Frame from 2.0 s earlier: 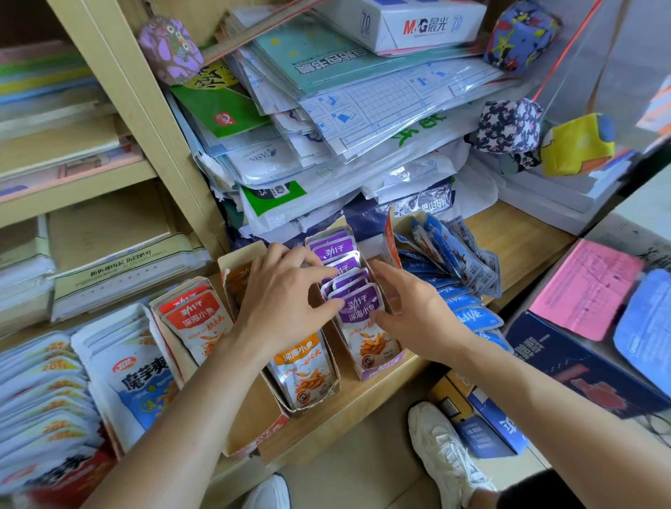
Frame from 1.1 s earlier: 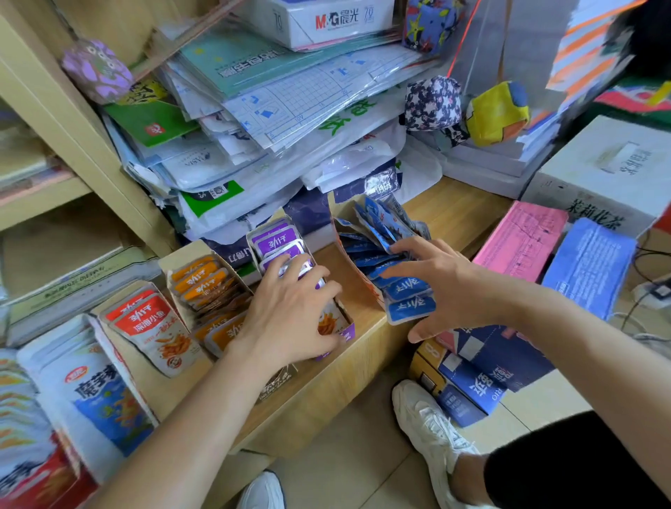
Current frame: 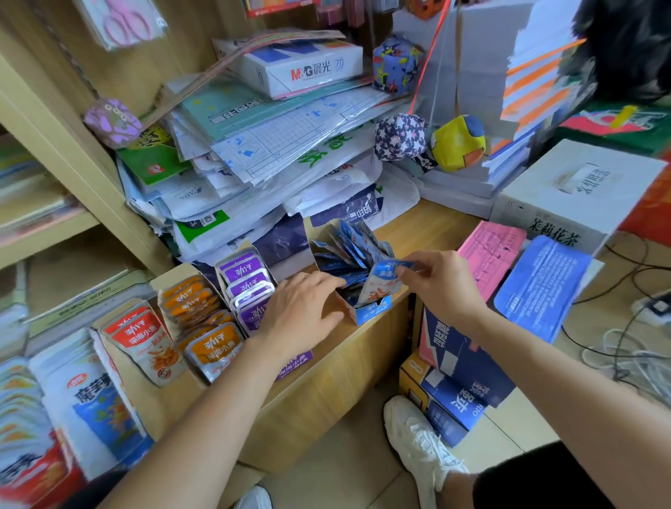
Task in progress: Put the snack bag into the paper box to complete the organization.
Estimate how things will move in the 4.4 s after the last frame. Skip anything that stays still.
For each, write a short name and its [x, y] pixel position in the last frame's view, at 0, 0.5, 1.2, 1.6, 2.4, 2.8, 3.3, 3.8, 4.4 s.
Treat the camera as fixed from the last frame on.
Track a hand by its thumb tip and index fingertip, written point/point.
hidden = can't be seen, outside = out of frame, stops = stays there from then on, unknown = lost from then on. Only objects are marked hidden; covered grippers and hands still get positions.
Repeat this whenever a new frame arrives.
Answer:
blue and white snack packet: hidden hidden hidden hidden [350, 259] [342, 253] [343, 243] stops
bunch of blue snack packets: [380, 283] [370, 295] [371, 311] stops
left hand: [346, 309]/[345, 275] [336, 320]/[329, 304] [327, 279]/[329, 251] [324, 272]/[322, 269] [322, 290]/[324, 269] [320, 286]/[321, 268] [308, 243]/[295, 215] [285, 205]/[286, 200] [300, 218]/[302, 217]
right hand: [400, 264]/[398, 265] [386, 280]/[385, 277] [405, 336]/[386, 288] [348, 264]/[358, 245] [339, 255]/[348, 252] [341, 260]/[359, 260] [358, 243]/[356, 236] [351, 229]/[349, 234] [353, 227]/[354, 226]

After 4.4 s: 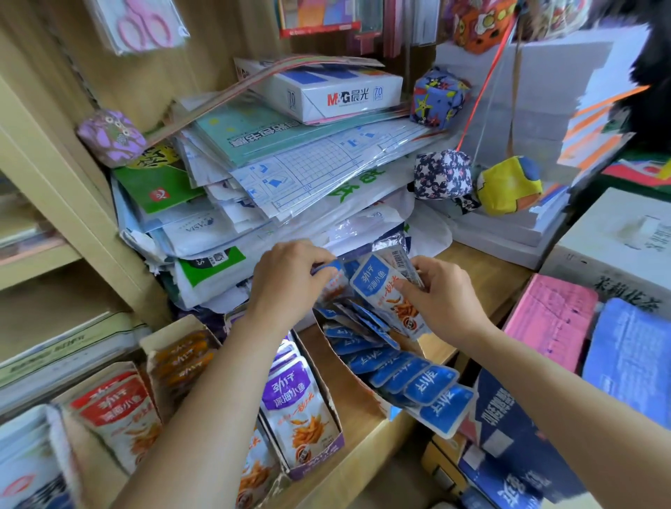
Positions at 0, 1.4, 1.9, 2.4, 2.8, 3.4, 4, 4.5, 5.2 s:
blue and white snack packet: [389, 295] [398, 284] [411, 247] [343, 267] [331, 274] [344, 281] [342, 289] hidden hidden
blue and white snack packet: [331, 279] [332, 268] [329, 276] [316, 258] [318, 272] [293, 245] [315, 229] [330, 271] [341, 286]
left hand: [334, 264]/[336, 262] [302, 245]/[314, 233] [307, 268]/[321, 243] [304, 252]/[311, 235] [311, 262]/[313, 252] [267, 237]/[255, 220] [294, 234]/[294, 218] [324, 260]/[319, 261] [345, 311]/[342, 314]
right hand: [398, 278]/[399, 276] [414, 275]/[413, 274] [414, 272]/[415, 255] [359, 279]/[366, 275] [346, 285]/[355, 279] [357, 274]/[363, 265] [360, 276]/[365, 268] [368, 289]/[371, 265] [393, 298]/[384, 295]

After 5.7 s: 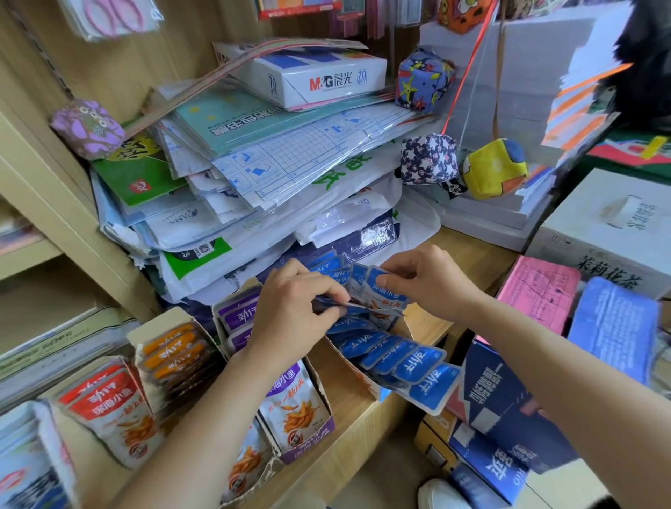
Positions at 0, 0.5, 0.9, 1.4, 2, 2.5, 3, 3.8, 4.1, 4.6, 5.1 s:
blue and white snack packet: [380, 291] [367, 307] [386, 281] [402, 249] [388, 232] [415, 218] [380, 243] [334, 267] [328, 273] [333, 277] hidden
blue and white snack packet: hidden hidden hidden hidden [323, 268] [322, 223] [324, 277] hidden hidden hidden hidden
left hand: [346, 308]/[347, 300] [342, 301]/[350, 288] [331, 291]/[331, 273] [323, 264]/[320, 266] [345, 269]/[326, 243] [303, 236]/[295, 227] [314, 270]/[326, 242] [325, 261]/[320, 256] [322, 272]/[313, 260] [320, 281]/[330, 271] [334, 292]/[328, 289]
right hand: [379, 278]/[378, 279] [389, 306]/[394, 297] [420, 268]/[426, 267] [422, 266]/[408, 251] [393, 259]/[391, 257] [415, 232]/[407, 233] [378, 264]/[374, 253] [348, 285]/[350, 273] [396, 298]/[377, 290] [385, 301]/[381, 291] [357, 293]/[358, 277]

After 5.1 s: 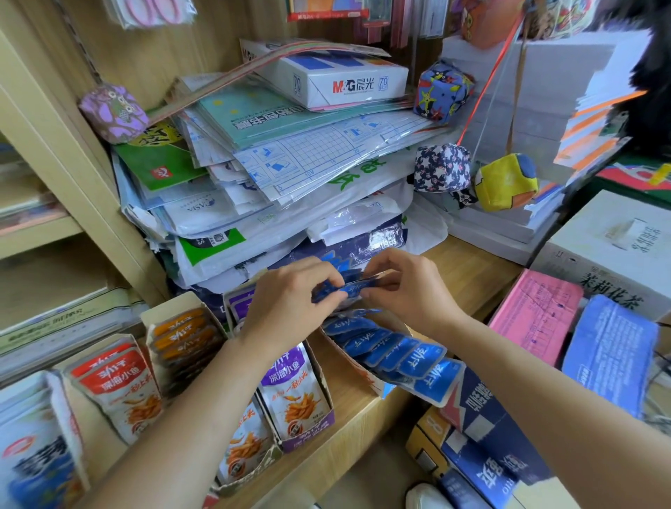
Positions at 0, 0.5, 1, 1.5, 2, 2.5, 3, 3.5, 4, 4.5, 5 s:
bunch of blue snack packets: [414, 364] [414, 364] [414, 364] [414, 364] [376, 320] [386, 329] [385, 324] [373, 316] [366, 310] stops
left hand: [343, 289]/[338, 286] [332, 285]/[327, 282] [328, 283]/[336, 274] [342, 306]/[347, 285] [331, 308]/[345, 299] [350, 332]/[340, 308] [344, 321]/[338, 317] [337, 287]/[334, 294] [373, 332]/[369, 264] [364, 327]/[361, 276] [363, 322]/[374, 273]
right hand: [365, 292]/[368, 276] [365, 325]/[361, 304] [359, 282]/[364, 279] [440, 400]/[401, 327] [382, 308]/[386, 287] [407, 327]/[412, 313] [399, 326]/[396, 314] [381, 314]/[383, 293] [368, 330]/[386, 285] [397, 398]/[388, 377] [395, 388]/[373, 340]

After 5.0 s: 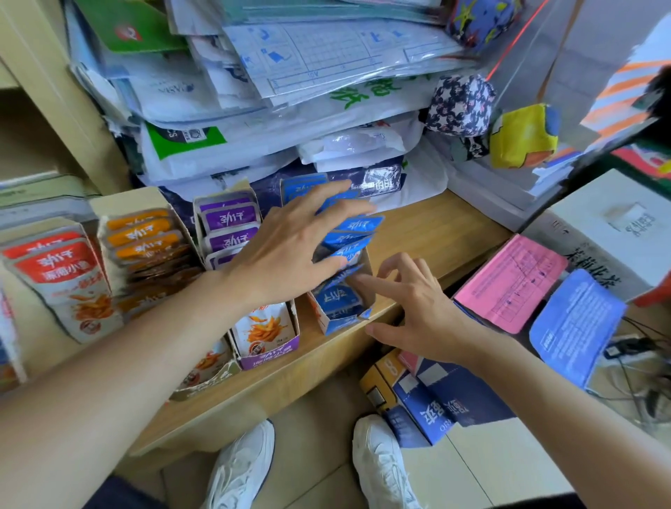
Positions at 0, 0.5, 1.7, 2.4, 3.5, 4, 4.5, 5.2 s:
left hand: [344, 255]/[367, 203] [328, 263]/[352, 209] [328, 267]/[346, 213] [327, 259]/[344, 208] [341, 277]/[354, 262] [346, 308]/[355, 267] [348, 324]/[360, 263] [347, 318]/[358, 257]
right hand: [365, 325]/[351, 276] [367, 300]/[366, 302] [363, 310]/[349, 289] [358, 283]/[360, 282] [366, 324]/[362, 306] [371, 342]/[356, 315] [359, 339]/[344, 318] [360, 334]/[348, 312]

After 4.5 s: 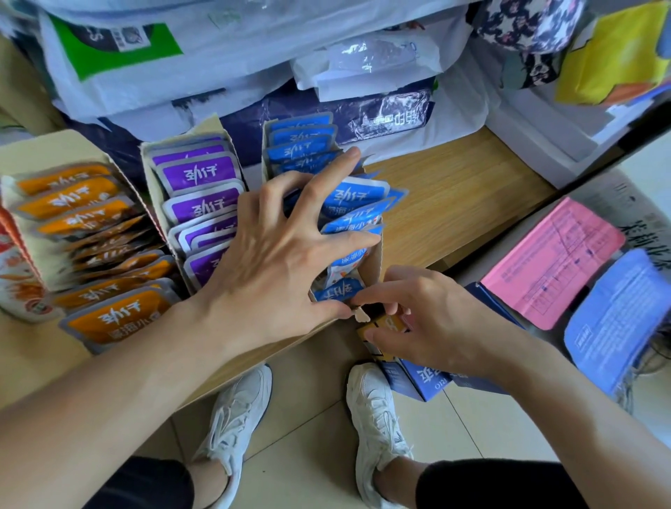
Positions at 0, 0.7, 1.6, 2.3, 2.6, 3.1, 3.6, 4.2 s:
bunch of blue snack packets: [354, 220] [353, 219] [367, 246] [356, 271] [355, 276] [355, 270] [363, 279] [361, 292]
left hand: [351, 315]/[371, 241] [351, 310]/[369, 233] [323, 257]/[361, 190] [321, 249]/[327, 194] [312, 229]/[314, 223] [311, 244]/[313, 240] [315, 262]/[334, 262] [323, 257]/[328, 261]
right hand: [364, 331]/[347, 304] [365, 330]/[352, 297] [389, 250]/[407, 231] [371, 271]/[404, 230] [364, 291]/[373, 245] [367, 279]/[411, 209] [367, 295]/[386, 213] [361, 322]/[377, 241]

